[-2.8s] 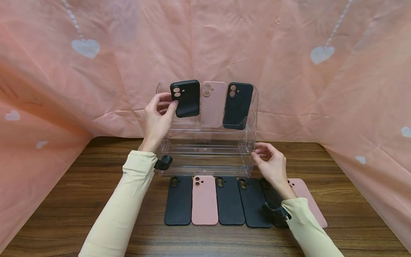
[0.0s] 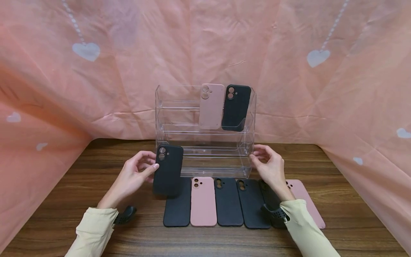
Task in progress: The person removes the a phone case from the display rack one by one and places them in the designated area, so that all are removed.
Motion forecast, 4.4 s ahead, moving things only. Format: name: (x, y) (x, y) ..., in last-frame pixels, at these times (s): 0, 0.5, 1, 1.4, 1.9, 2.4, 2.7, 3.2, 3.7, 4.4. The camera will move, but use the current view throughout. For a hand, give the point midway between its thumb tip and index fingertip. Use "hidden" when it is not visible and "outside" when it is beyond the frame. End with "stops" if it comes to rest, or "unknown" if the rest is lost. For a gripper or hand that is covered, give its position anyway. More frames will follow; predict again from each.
black phone case: (168, 171) (159, 183) (152, 193) (150, 198) (152, 200) (152, 201) (152, 201) (154, 205) stops
left hand: (161, 162) (154, 173) (150, 180) (150, 183) (151, 186) (152, 189) (152, 189) (154, 172) (165, 148) (187, 126)

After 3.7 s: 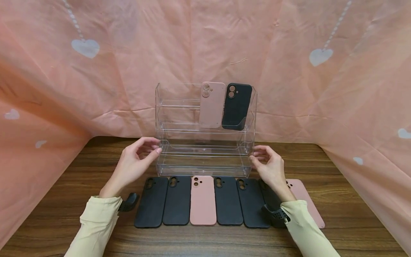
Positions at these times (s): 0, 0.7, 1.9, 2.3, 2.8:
left hand: (164, 147) (187, 125) (203, 102) (204, 102) unknown

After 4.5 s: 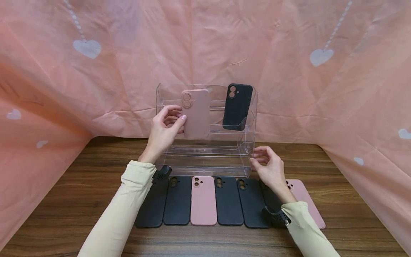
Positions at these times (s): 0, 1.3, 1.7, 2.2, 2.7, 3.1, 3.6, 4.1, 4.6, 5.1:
pink phone case: (196, 114) (174, 141) (167, 148) (155, 155) (138, 162) (132, 172) (126, 182) (127, 196) (127, 199) (127, 200)
left hand: (188, 113) (165, 137) (156, 142) (143, 149) (130, 155) (125, 162) (121, 171) (124, 185) (125, 190) (125, 189)

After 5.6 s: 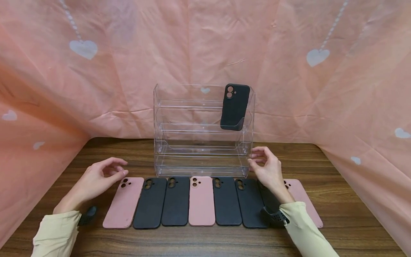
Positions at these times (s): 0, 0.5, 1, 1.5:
left hand: (131, 169) (156, 150) (181, 136) unknown

